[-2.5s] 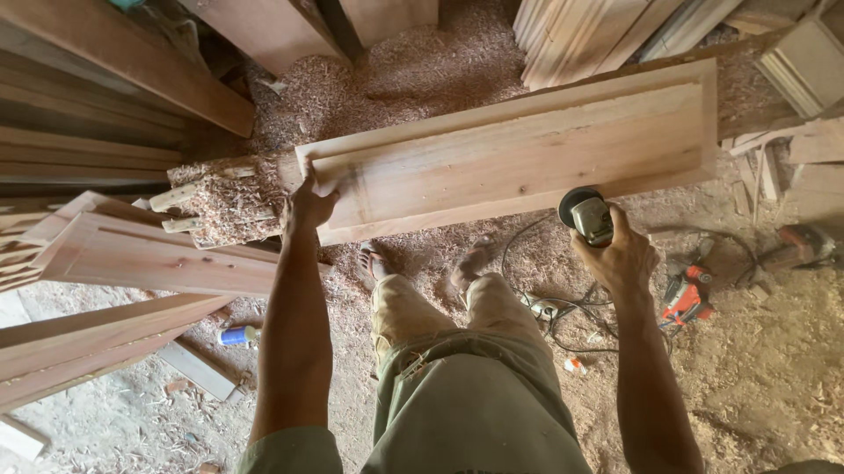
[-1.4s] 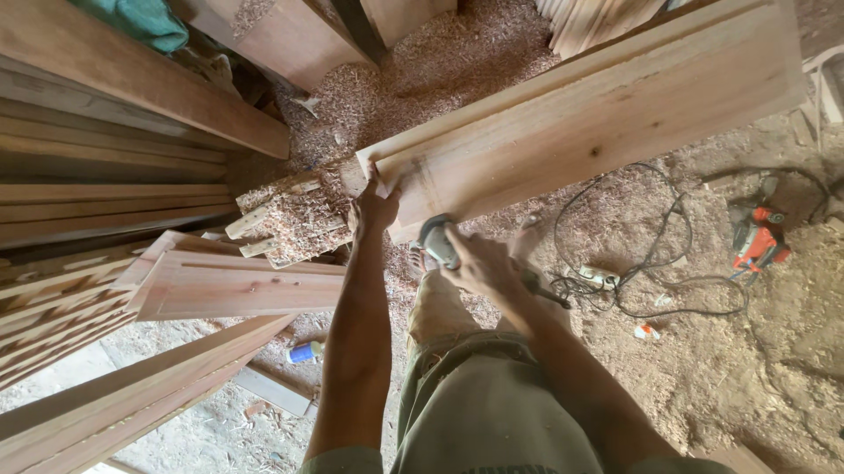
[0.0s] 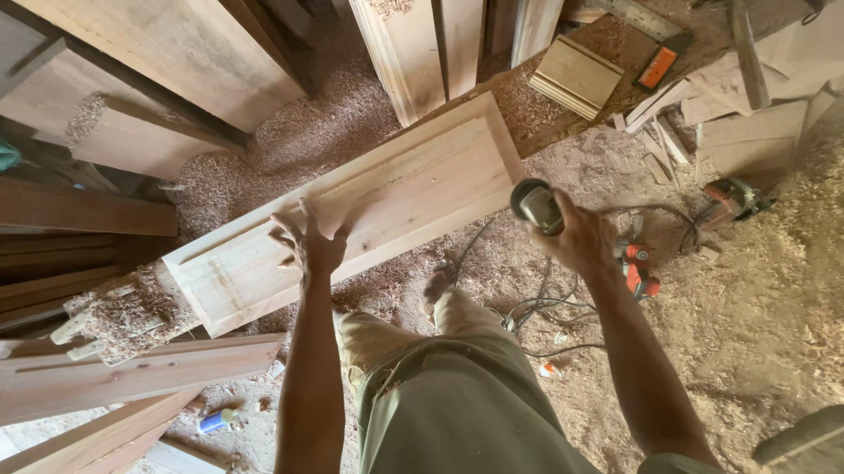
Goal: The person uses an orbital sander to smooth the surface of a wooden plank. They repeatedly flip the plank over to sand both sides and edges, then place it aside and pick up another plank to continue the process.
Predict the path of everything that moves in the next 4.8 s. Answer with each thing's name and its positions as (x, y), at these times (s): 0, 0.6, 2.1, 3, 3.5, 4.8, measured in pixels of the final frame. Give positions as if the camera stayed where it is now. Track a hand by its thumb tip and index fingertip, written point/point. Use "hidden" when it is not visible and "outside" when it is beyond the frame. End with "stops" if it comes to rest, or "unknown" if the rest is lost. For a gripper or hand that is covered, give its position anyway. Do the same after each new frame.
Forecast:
orange handheld disc sander: (549, 217) (511, 249) (506, 241) (414, 283) (352, 311) (520, 262)
pale bevelled wooden panel: (353, 213) (356, 213) (355, 212) (364, 202) (335, 223) (335, 223)
left hand: (353, 221)/(304, 197) (352, 220)/(300, 196) (353, 217)/(299, 195) (324, 230)/(307, 195) (286, 221)/(282, 201) (456, 305)/(461, 290)
right hand: (534, 232)/(554, 192) (489, 253)/(506, 215) (488, 251)/(505, 210) (392, 292)/(398, 246) (334, 313)/(344, 281) (534, 218)/(541, 208)

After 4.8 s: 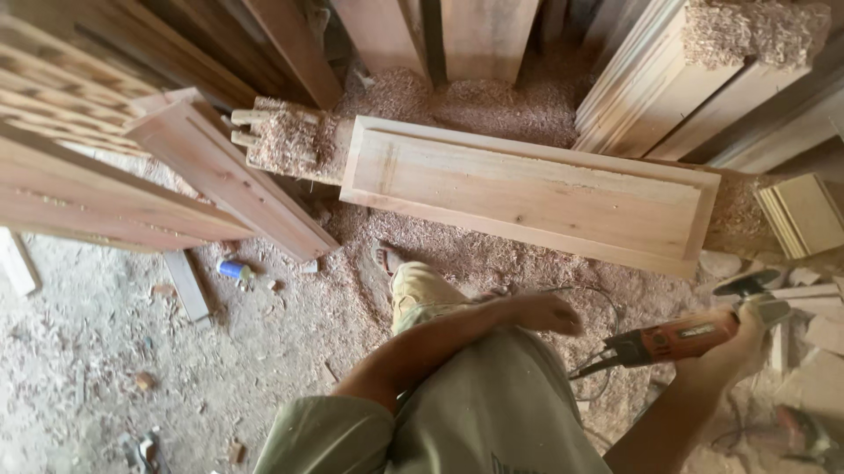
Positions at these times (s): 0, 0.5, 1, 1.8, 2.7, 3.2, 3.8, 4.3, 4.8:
orange handheld disc sander: (688, 337) (719, 364) (760, 410) (731, 378) (665, 216) (674, 219) (674, 211) (670, 233) (669, 249)
pale bevelled wooden panel: (525, 195) (525, 195) (525, 195) (540, 203) (476, 134) (440, 50) outside outside outside
left hand: (572, 331)/(575, 324) (638, 367)/(632, 374) (635, 384)/(623, 382) (381, 168)/(369, 177) (326, 80)/(318, 118) unknown
right hand: (748, 311)/(751, 309) (798, 359)/(779, 354) (835, 413)/(817, 406) (797, 377)/(790, 370) (730, 176)/(726, 178) (741, 195)/(730, 197) (709, 200)/(736, 198) (717, 205)/(736, 213) (716, 212)/(718, 219)

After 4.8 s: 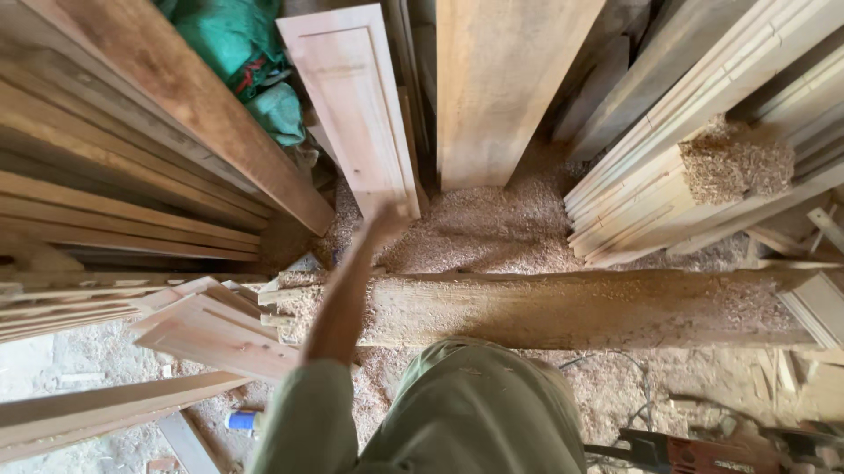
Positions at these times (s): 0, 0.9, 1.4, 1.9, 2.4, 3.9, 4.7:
orange handheld disc sander: (712, 457) (613, 409) outside outside outside outside outside
bevelled wooden panel with dark knots: (222, 340) (222, 340) (222, 340) (238, 329) (239, 320) (516, 280) (547, 282)
left hand: (388, 190)/(383, 180) (319, 389)/(322, 386) (223, 318)/(211, 309) (208, 310)/(172, 277) (200, 295)/(177, 267) (393, 287)/(385, 282) (521, 471)/(528, 473)
right hand: (754, 426)/(752, 419) (640, 372)/(627, 374) (649, 455)/(655, 453) outside outside outside outside

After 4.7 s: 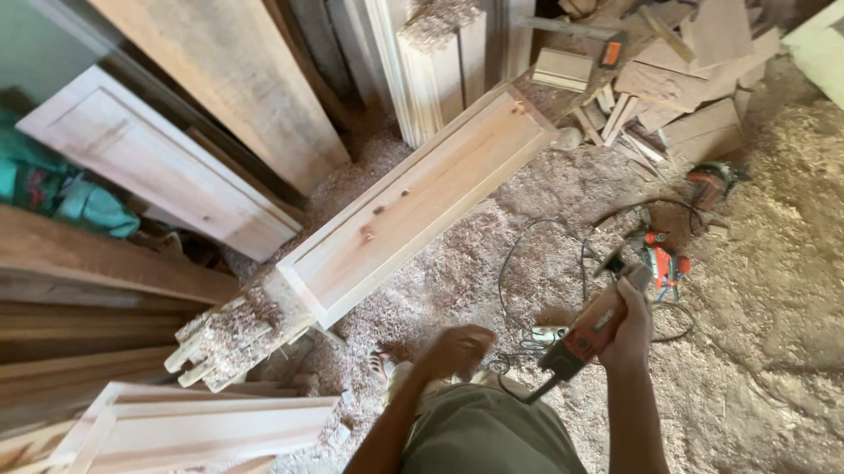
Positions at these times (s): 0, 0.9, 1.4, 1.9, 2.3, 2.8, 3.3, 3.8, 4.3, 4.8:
orange handheld disc sander: (593, 324) (427, 324) (353, 367) (356, 357) (416, 302) (522, 235) (572, 202) (563, 207) (542, 226) (509, 248)
bevelled wooden panel with dark knots: (419, 204) (419, 204) (428, 207) (432, 209) (414, 232) (403, 245) (404, 252) (402, 252) (405, 246) (420, 231)
left hand: (475, 341)/(484, 338) (349, 352)/(354, 357) (315, 310)/(279, 296) (322, 308)/(280, 295) (362, 271)/(309, 277) (366, 272)/(311, 279) (368, 283)/(310, 287) (366, 282)/(311, 286) (363, 281)/(316, 280) (337, 292)/(304, 295)
right hand: (621, 283)/(618, 284) (405, 308)/(425, 280) (332, 375)/(330, 336) (337, 368)/(331, 327) (399, 315)/(397, 275) (503, 244)/(509, 208) (551, 215)/(562, 180) (544, 218)/(553, 184) (522, 237)/(525, 198) (488, 260)/(487, 221)

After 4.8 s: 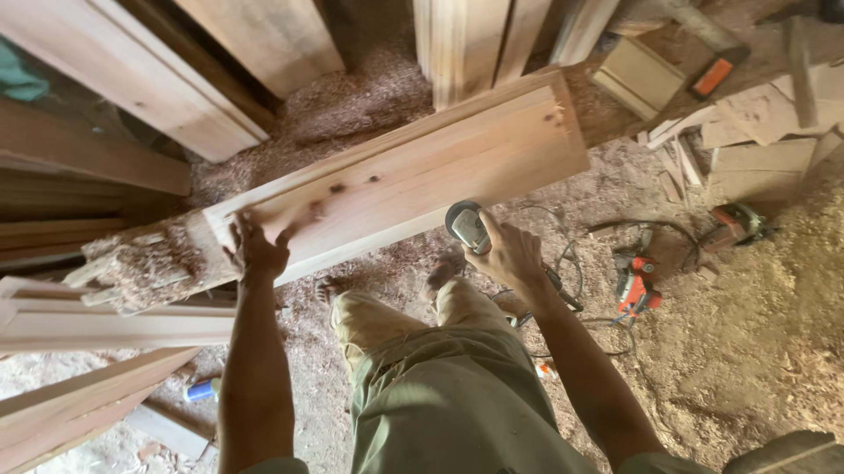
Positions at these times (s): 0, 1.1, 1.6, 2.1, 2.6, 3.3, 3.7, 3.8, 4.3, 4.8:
orange handheld disc sander: (494, 248) (329, 299) (295, 313) (369, 320) (537, 311) (573, 297) (469, 309) (445, 322) (381, 338) (393, 329)
bevelled wooden panel with dark knots: (404, 179) (373, 165) (364, 169) (385, 167) (373, 196) (311, 150) (299, 200) (297, 205) (300, 203) (304, 204)
left hand: (290, 227)/(250, 217) (254, 245)/(258, 204) (255, 245)/(258, 202) (266, 242)/(240, 246) (316, 341)/(333, 329) (374, 268)/(381, 275) (345, 267)/(293, 251) (343, 266)/(294, 246) (344, 264)/(297, 238) (346, 263)/(301, 237)
right hand: (467, 252)/(481, 209) (300, 308)/(306, 265) (258, 322)/(260, 282) (348, 326)/(365, 292) (512, 291)/(546, 266) (549, 282)/(578, 258) (451, 312)/(463, 278) (428, 324)/(434, 289) (362, 339)/(362, 299) (376, 326)/(381, 292)

